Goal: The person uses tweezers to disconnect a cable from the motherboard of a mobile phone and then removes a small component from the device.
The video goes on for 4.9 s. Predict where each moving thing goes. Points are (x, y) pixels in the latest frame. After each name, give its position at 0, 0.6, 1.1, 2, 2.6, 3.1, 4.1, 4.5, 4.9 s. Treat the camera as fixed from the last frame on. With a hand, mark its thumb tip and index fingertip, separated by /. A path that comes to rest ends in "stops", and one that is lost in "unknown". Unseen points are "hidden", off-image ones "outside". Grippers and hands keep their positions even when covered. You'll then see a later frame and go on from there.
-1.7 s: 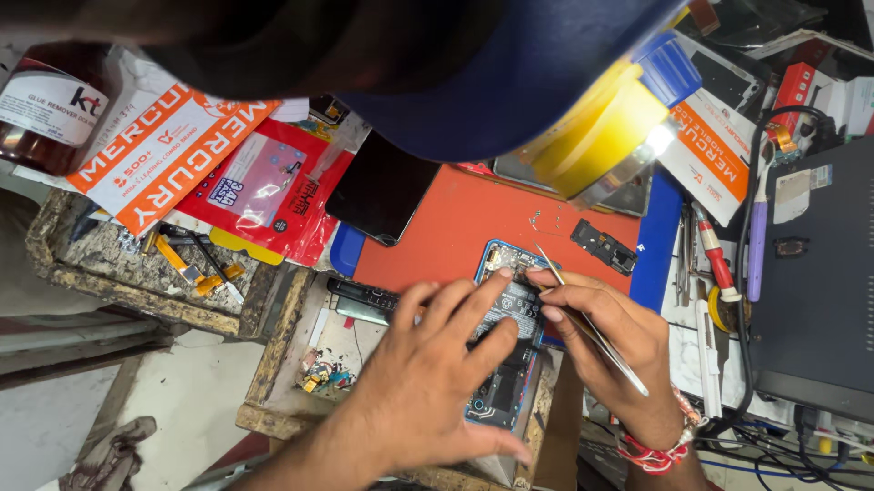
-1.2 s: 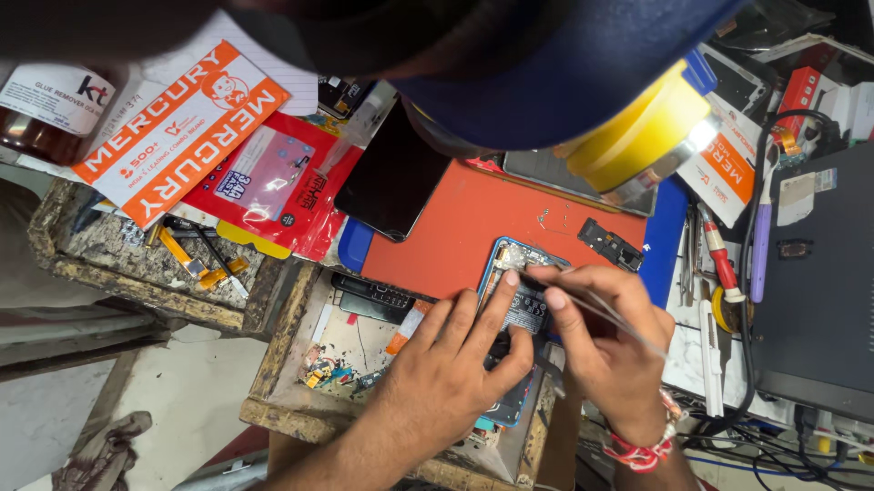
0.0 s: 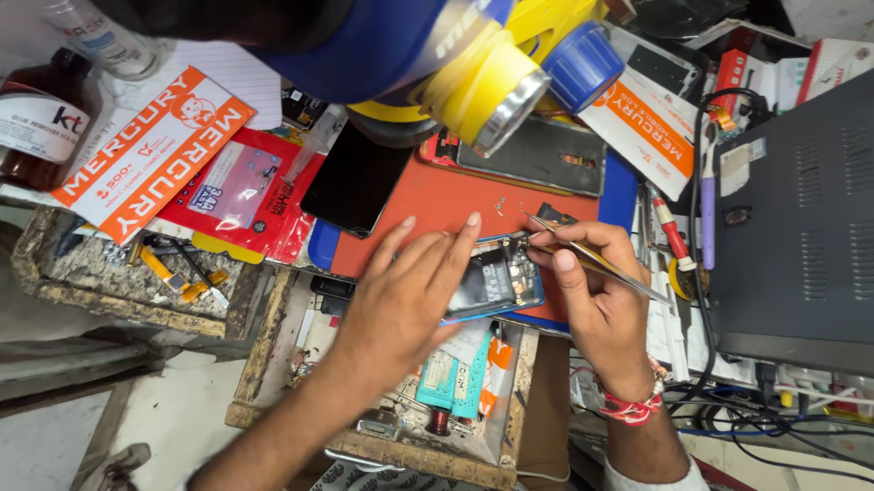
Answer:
opened blue smartphone: (471, 280) (454, 270) stops
metal tweezers: (598, 261) (629, 286) (626, 288) (615, 301) (597, 282) (605, 270) (610, 261) (616, 268) (610, 260)
left hand: (463, 333)/(469, 217) (529, 329)/(535, 240) (506, 271)/(510, 252) (519, 242)/(513, 230) (495, 295)/(506, 257) (494, 347)/(507, 253) (474, 335)/(504, 254) (473, 338)/(509, 266) (474, 340)/(510, 266)
right hand: (563, 251)/(562, 235) (595, 273)/(596, 254) (583, 276)/(591, 256) (560, 286)/(578, 268) (554, 276)/(569, 260) (551, 267)/(565, 253) (559, 267)/(570, 249) stops

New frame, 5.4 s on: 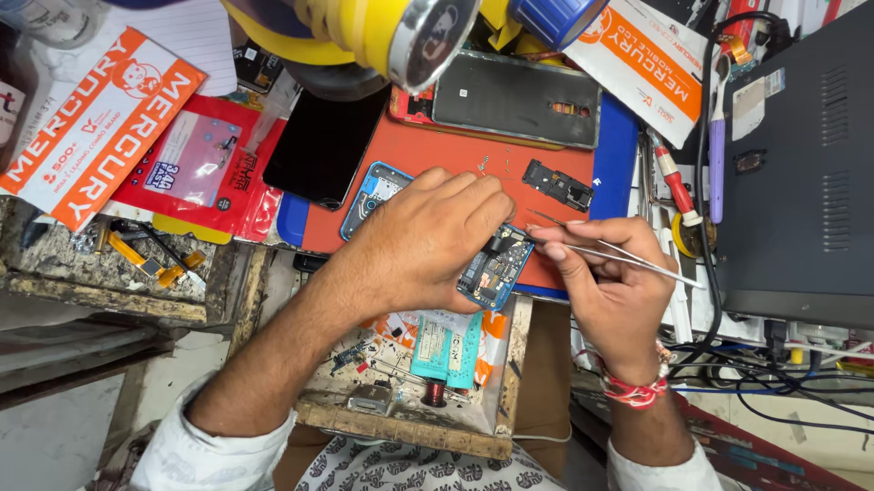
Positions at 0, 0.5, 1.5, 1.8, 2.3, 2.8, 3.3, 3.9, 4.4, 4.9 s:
metal tweezers: (617, 255) (591, 299) (626, 256) (675, 265) (652, 269) (625, 271) (605, 283) (608, 301) (607, 303) (601, 309)
left hand: (476, 297)/(495, 223) (477, 299)/(494, 217) (482, 317)/(495, 214) (507, 271)/(498, 207) (494, 246)/(504, 199) (477, 240)/(494, 206) (475, 241)/(491, 212) stops
right hand: (556, 243)/(577, 230) (535, 249)/(557, 246) (565, 241)/(592, 230) (628, 239)/(647, 237) (590, 246)/(619, 239) (566, 255)/(579, 250) (551, 261)/(563, 259) (556, 274)/(568, 274) (556, 276)/(570, 277) (551, 280)/(568, 280)

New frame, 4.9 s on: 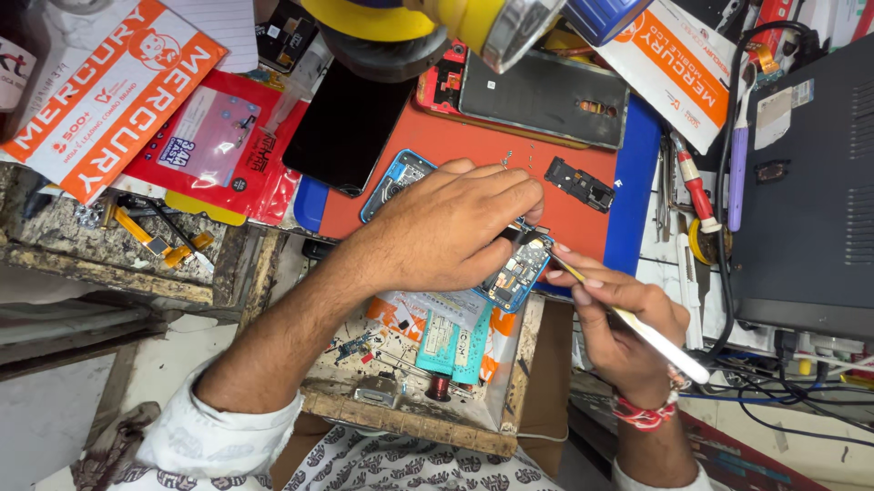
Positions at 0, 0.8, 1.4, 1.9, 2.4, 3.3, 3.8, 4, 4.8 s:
opened blue smartphone: (457, 230) (457, 232) (457, 238) (456, 238) (456, 241) (451, 241) (451, 239) (450, 239) (447, 250)
metal tweezers: (625, 315) (622, 320) (619, 338) (604, 350) (610, 350) (645, 337) (623, 305) (619, 301) (603, 344)
left hand: (499, 243)/(521, 213) (499, 246)/(519, 217) (495, 255)/(518, 228) (494, 266)/(515, 236) (494, 266)/(514, 239) (493, 266)/(512, 239) (492, 264)/(513, 236) (492, 264)/(514, 235) (482, 275)/(508, 255)
right hand: (575, 283)/(593, 284) (573, 287)/(592, 290) (570, 298)/(588, 300) (562, 311)/(581, 315) (564, 314)/(584, 317) (574, 298)/(588, 292) (556, 272)/(573, 266) (559, 270)/(575, 263) (554, 304)/(571, 302)

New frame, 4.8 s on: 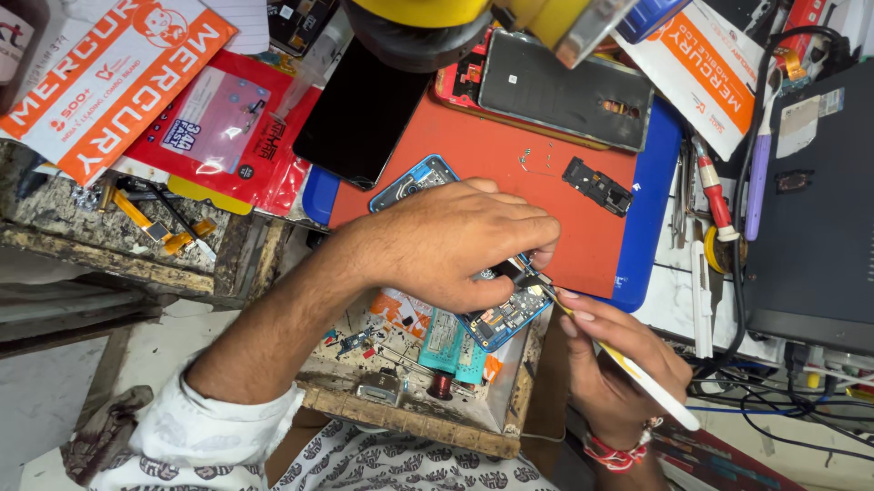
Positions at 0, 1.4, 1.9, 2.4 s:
opened blue smartphone: (462, 254) (463, 256) (461, 252) (479, 231)
metal tweezers: (619, 359) (598, 364) (664, 392) (670, 201)
left hand: (497, 281)/(525, 262) (496, 288)/(529, 269) (497, 283)/(527, 264) (525, 257)/(546, 223)
right hand: (568, 314)/(587, 314) (557, 321)/(580, 327) (620, 350)/(644, 345) (656, 209)/(713, 176)

